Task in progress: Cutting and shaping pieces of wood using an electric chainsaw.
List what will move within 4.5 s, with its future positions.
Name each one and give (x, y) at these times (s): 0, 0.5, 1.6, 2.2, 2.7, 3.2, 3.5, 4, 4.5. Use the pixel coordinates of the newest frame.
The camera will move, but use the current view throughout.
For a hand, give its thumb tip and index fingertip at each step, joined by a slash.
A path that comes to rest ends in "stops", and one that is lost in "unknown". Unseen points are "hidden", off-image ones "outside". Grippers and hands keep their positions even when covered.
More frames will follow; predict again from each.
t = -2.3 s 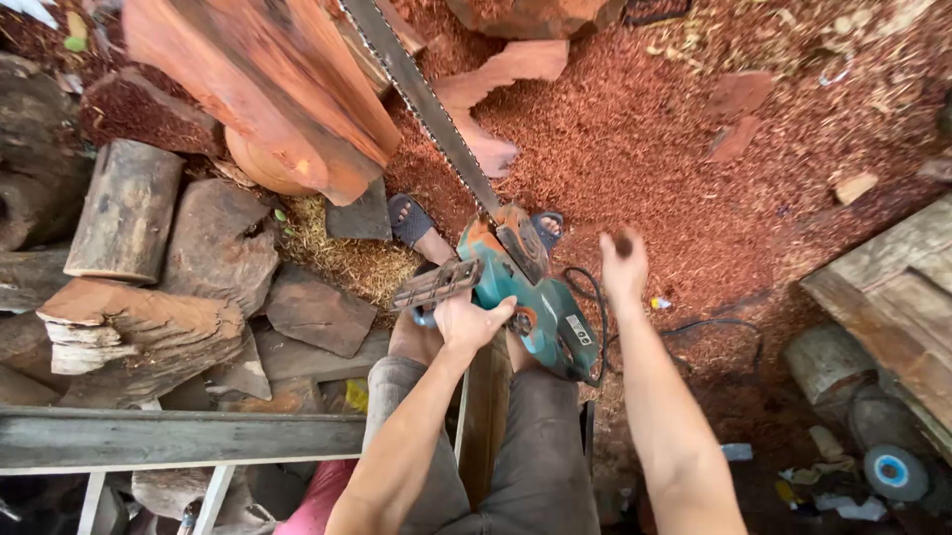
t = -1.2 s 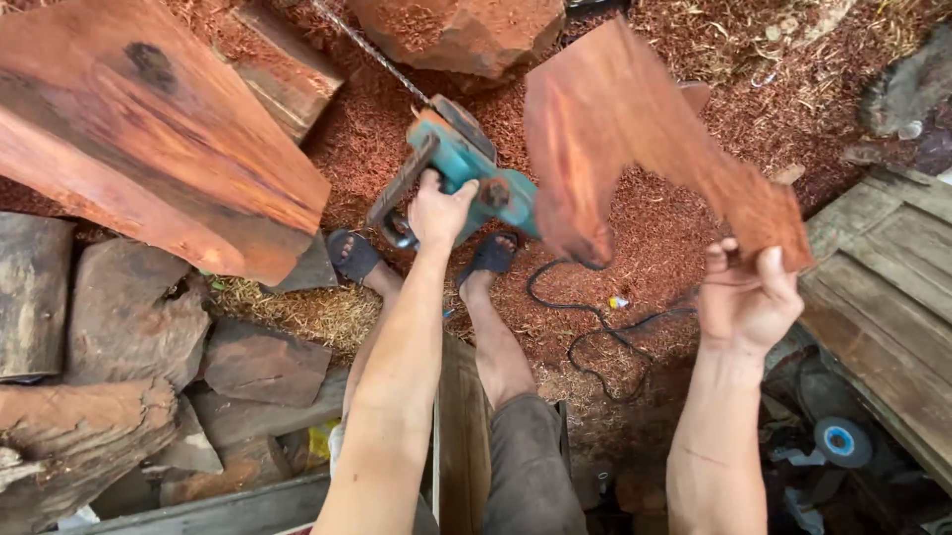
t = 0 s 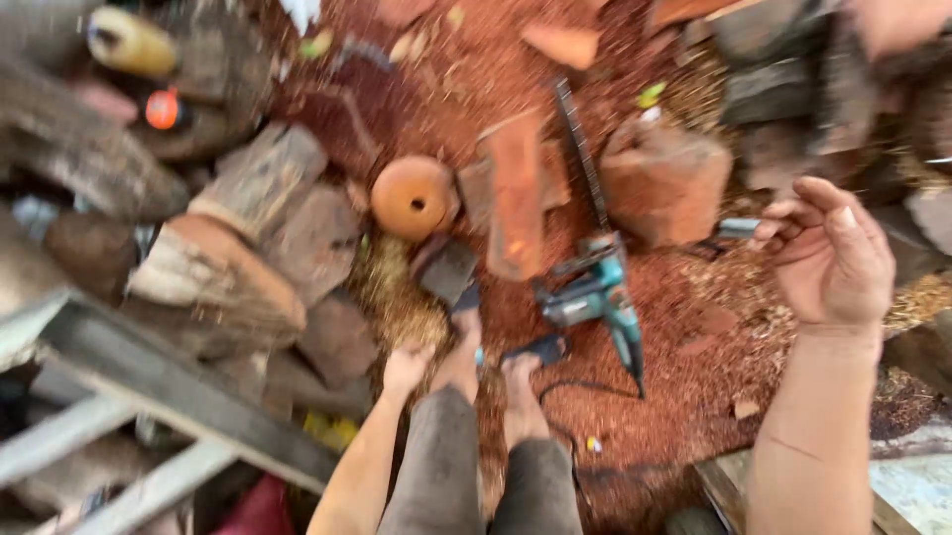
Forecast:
large reddish wood block: (515, 193) (505, 170) (495, 133) (507, 121) (531, 123) (528, 137) (467, 130) (474, 173) (492, 191)
small dark gray wood block: (448, 270) (448, 270) (414, 185) hidden hidden (320, 9) stops
left hand: (433, 346)/(420, 344) (439, 278)/(413, 289) (377, 209)/(413, 205) (346, 103)/(384, 100) (439, 211)/(482, 245) (553, 155)/(476, 100) (459, 151)/(402, 94) (451, 197)/(417, 182) (458, 215)/(431, 202)
right hand: (861, 206)/(819, 194) (550, 190)/(587, 140) (528, 159)/(569, 122) (520, 153)/(564, 115) (516, 139)/(564, 99) (519, 363)/(538, 340) (543, 401)/(551, 386) (552, 393)/(557, 380) (557, 197)/(588, 168)

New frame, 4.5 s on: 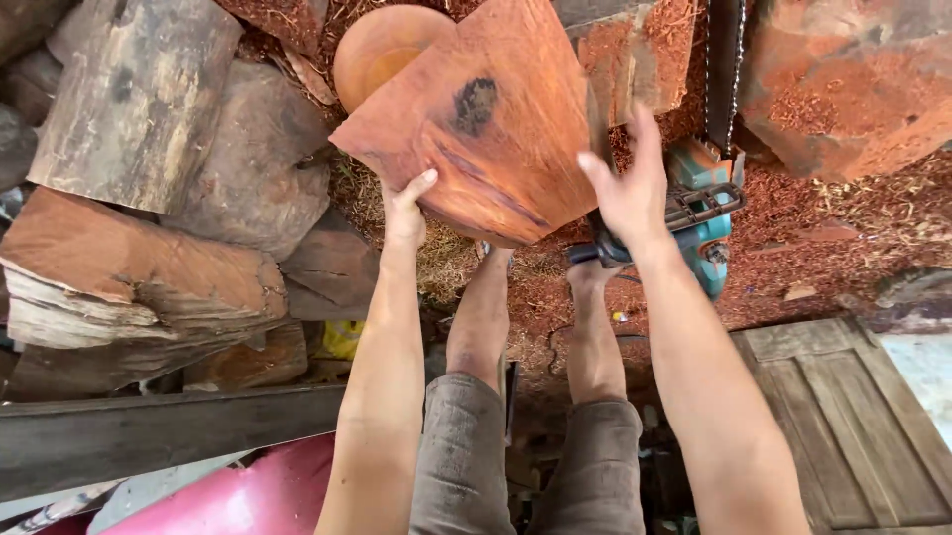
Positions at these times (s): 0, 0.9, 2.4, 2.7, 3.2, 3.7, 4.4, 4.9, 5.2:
large reddish wood block: (483, 126) (573, 145) (608, 216) (771, 331) stops
left hand: (432, 177)/(395, 141) (591, 234)/(499, 169) (604, 209)/(504, 145) (569, 321)/(520, 252) (522, 474)/(479, 403) (544, 443)/(520, 382) (559, 434)/(531, 378) (579, 433)/(537, 379) (580, 432)/(538, 380)
right hand: (583, 158)/(642, 103) (652, 188)/(646, 159) (596, 298)/(641, 270) (588, 436)/(625, 419) (548, 441)/(572, 416) (571, 435)/(590, 411) (677, 341)/(683, 324) (793, 203)/(804, 199) (780, 224)/(787, 225)

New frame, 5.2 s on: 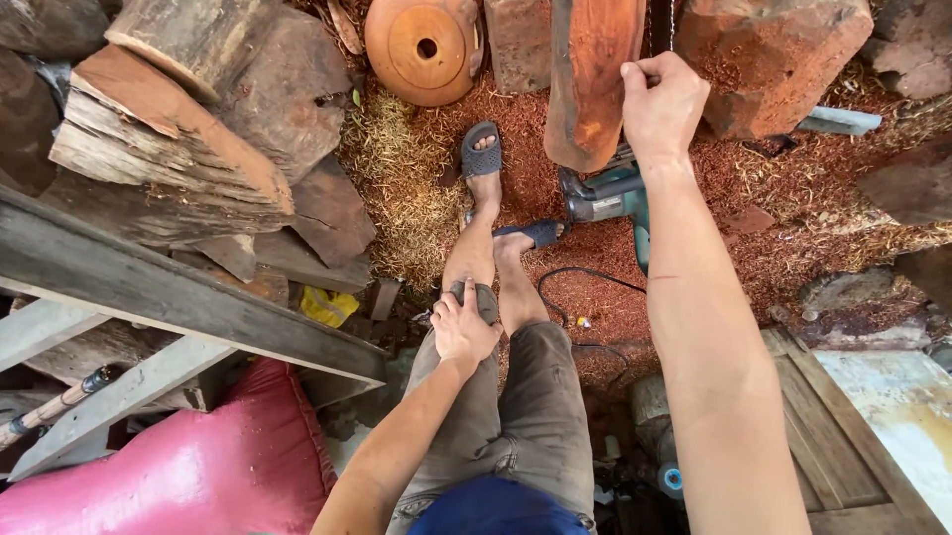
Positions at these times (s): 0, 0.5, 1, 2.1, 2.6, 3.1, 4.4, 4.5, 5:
teal electric chainsaw: (622, 186) (622, 186) (622, 186) (618, 116) (551, 372) outside outside outside outside
left hand: (500, 328)/(463, 277) (501, 326)/(464, 274) (503, 321)/(469, 268) (625, 118)/(581, 139) (544, 460)/(547, 407) outside outside outside outside
right hand: (630, 64)/(637, 68) (608, 125)/(609, 129) (560, 338)/(575, 321) (535, 373)/(570, 367) (497, 430)/(538, 414) unknown

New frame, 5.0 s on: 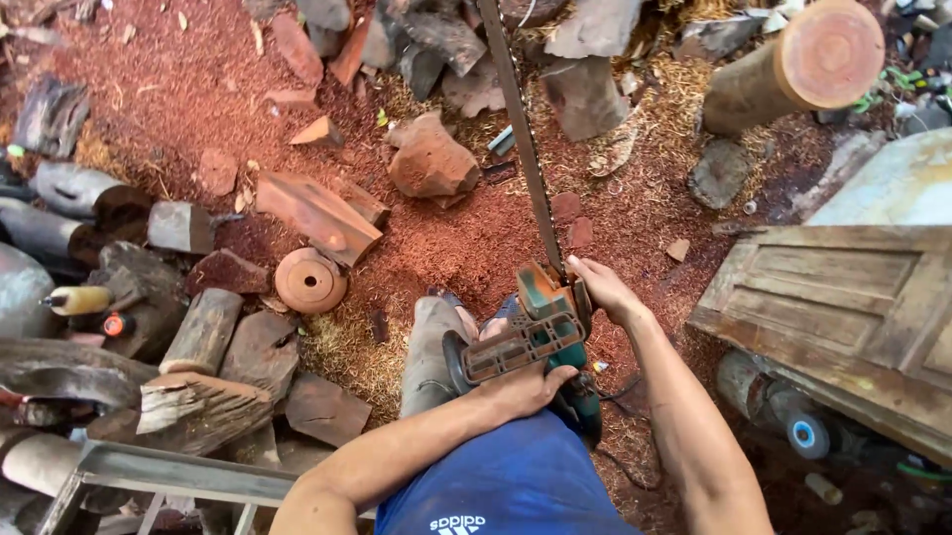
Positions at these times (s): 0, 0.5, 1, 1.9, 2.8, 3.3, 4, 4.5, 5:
teal electric chainsaw: (550, 309) (517, 299) (529, 298) (567, 282) (491, 271) (493, 272) (499, 274) (507, 266) (513, 257)
left hand: (575, 370)/(566, 345) (538, 349)/(536, 332) (556, 349)/(542, 340) (597, 318)/(570, 317) (504, 275)/(487, 285) (507, 277)/(495, 285) (511, 283)/(501, 287) (520, 269)/(504, 279) (521, 260)/(499, 261)
right hand: (573, 257)/(562, 272) (534, 253)/(544, 261) (547, 255)/(549, 286) (566, 226)/(564, 238) (484, 224)/(489, 233) (485, 231)/(490, 239) (500, 237)/(505, 245) (519, 245)/(518, 248) (535, 253)/(535, 251)

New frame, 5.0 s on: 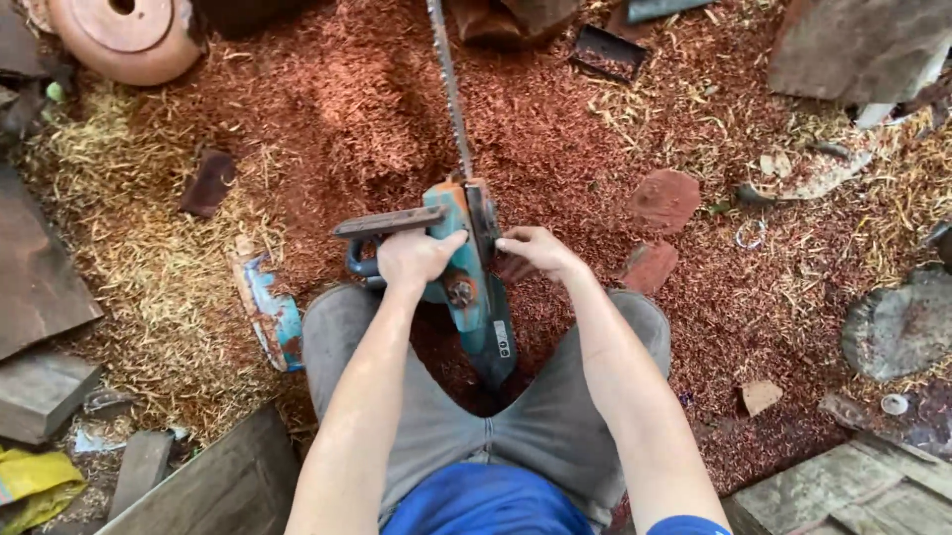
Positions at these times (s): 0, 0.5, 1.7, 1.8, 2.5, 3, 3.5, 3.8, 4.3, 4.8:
teal electric chainsaw: (457, 223) (458, 230) (497, 250) (499, 248) (501, 254) (500, 258) stops
left hand: (465, 237)/(434, 214) (468, 243)/(429, 228) (505, 250)/(467, 247) (508, 250)/(467, 247) (517, 261)/(476, 251) (519, 270)/(475, 262) (518, 274)/(478, 263) stops
right hand: (501, 242)/(506, 238) (513, 206)/(524, 171) (540, 238)/(538, 229) (541, 235)/(539, 227) (546, 231)/(545, 218) (543, 223)/(541, 212) stops

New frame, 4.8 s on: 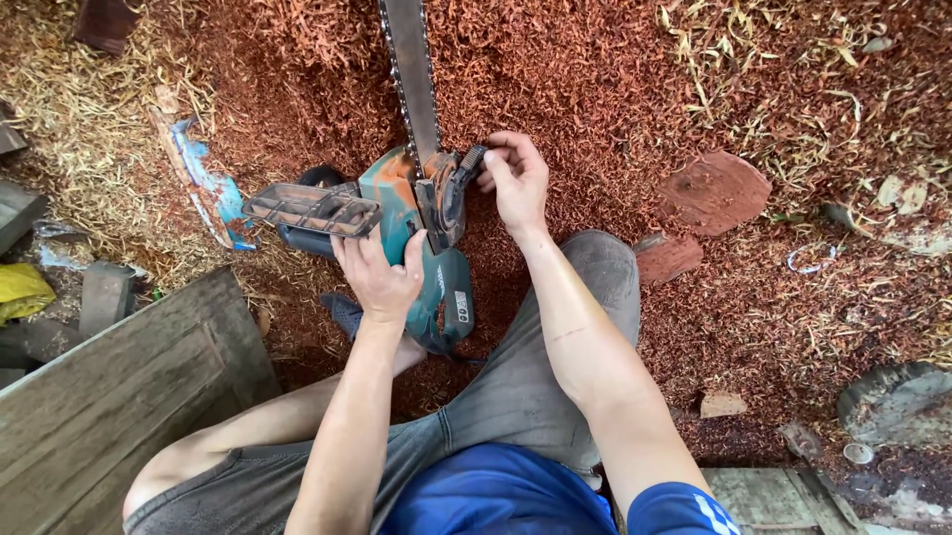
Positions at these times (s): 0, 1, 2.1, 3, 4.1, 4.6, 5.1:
left hand: (425, 233)/(372, 214) (416, 229)/(374, 223) (419, 228)/(378, 217) (416, 226)/(373, 224) (426, 239)/(374, 226) (423, 247)/(376, 234) (421, 246)/(362, 231)
right hand: (491, 155)/(491, 139) (484, 156)/(486, 141) (456, 174)/(471, 174) (458, 168)/(464, 176) (472, 187)/(475, 161) (474, 220)/(481, 179) (464, 242)/(477, 200)

